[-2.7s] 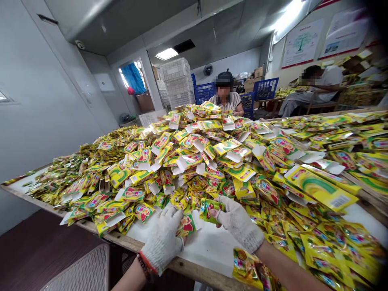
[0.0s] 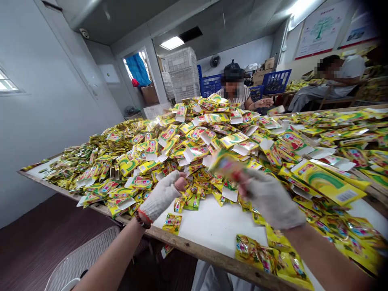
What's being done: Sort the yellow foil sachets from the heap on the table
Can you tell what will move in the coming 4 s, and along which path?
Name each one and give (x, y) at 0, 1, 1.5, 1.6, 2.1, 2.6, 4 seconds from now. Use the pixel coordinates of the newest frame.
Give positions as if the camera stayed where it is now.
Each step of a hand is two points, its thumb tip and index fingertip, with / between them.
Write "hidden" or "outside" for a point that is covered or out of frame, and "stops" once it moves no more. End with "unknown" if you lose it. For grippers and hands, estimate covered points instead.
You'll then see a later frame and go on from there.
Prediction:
bunch of green and yellow sachets: hidden (208, 211) (213, 205) (213, 208) (213, 203) (214, 197) hidden
yellow watermelon-print carton: hidden hidden hidden hidden hidden (187, 204) (202, 211)
left hand: (187, 182)/(187, 183) (190, 200)/(182, 201) (210, 205)/(201, 207) (203, 197)/(198, 201) (177, 172)/(180, 173) (184, 211)/(188, 198) (197, 218)/(197, 200)
right hand: (245, 178)/(242, 179) (209, 218)/(209, 211) unknown

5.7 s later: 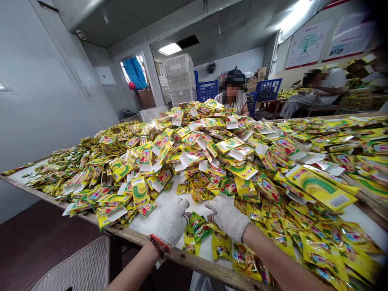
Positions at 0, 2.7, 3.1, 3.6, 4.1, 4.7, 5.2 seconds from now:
yellow watermelon-print carton: hidden (196, 214) (196, 216) (199, 221) (197, 220) (200, 225) hidden
left hand: (187, 215)/(191, 210) (194, 226)/(190, 207) (194, 227)/(190, 209) (195, 232)/(192, 212) (195, 231)/(192, 212) (199, 215)/(198, 216) (184, 187)/(185, 179)

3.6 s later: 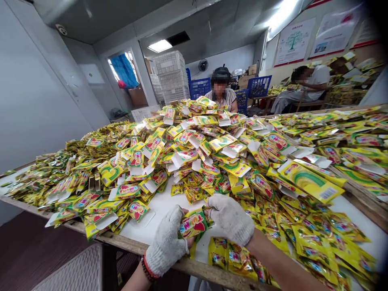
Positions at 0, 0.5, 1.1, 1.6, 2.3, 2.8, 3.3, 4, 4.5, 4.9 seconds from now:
bunch of green and yellow sachets: hidden hidden hidden (197, 228) (197, 213) (196, 210) (198, 208) (204, 202) (209, 212) (209, 212)
yellow watermelon-print carton: hidden hidden hidden hidden hidden hidden hidden (172, 199) (187, 219) (193, 221)
left hand: (190, 235)/(186, 214) (190, 234)/(186, 214) (193, 218)/(192, 219) (178, 188)/(179, 180) (183, 200)/(179, 198) (192, 204)/(189, 208) (171, 194)/(173, 189) (169, 204)/(175, 193) (186, 234)/(187, 212) (190, 235)/(191, 212)
right hand: (207, 210)/(208, 215) (205, 220)/(201, 225) (201, 217)/(207, 221) (210, 202)/(211, 205) (201, 212)/(200, 214) (201, 209)/(205, 211) (196, 210)/(200, 208) (203, 199)/(203, 199) (207, 207)/(205, 209) (210, 208)/(210, 210)

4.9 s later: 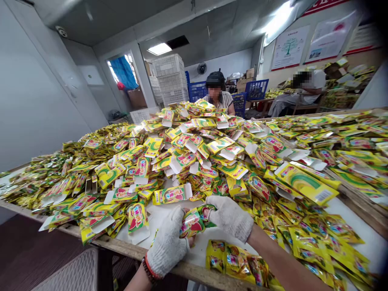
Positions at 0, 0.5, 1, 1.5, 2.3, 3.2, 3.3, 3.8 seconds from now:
yellow watermelon-print carton: (191, 223) (193, 223) (194, 224) (367, 104) hidden hidden hidden hidden
yellow watermelon-print carton: (172, 194) (172, 194) (172, 194) (172, 194) (172, 194) (178, 194) (177, 196) (197, 220)
bunch of green and yellow sachets: hidden hidden hidden hidden (219, 197) (210, 199) (211, 201) (214, 218)
right hand: (208, 211)/(208, 212) (203, 217)/(200, 216) (202, 232)/(205, 239) (307, 168)/(279, 171) (217, 195)/(220, 195) (207, 195)/(207, 193) (207, 197)/(208, 195) (210, 215)/(208, 217)

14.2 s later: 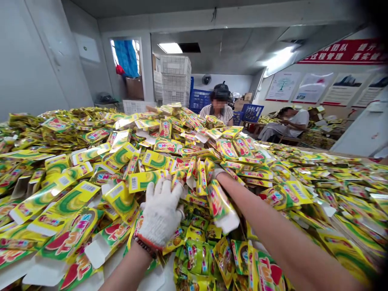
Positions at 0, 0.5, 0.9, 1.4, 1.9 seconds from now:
left hand: (182, 205)/(181, 186) (169, 192)/(171, 180) outside (159, 272)/(169, 257) (181, 289)/outside

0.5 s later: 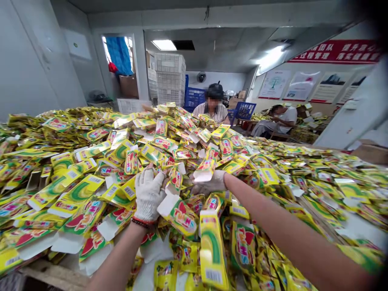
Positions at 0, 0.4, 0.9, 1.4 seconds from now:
yellow carton with barcode: (212, 249) outside hidden hidden
left hand: (166, 179)/(167, 170) outside/(205, 249) (159, 234)/(167, 225) (176, 244)/(177, 248)
right hand: (191, 175)/(192, 172) outside/(202, 265) (218, 211)/(212, 195) (211, 243)/(207, 217)

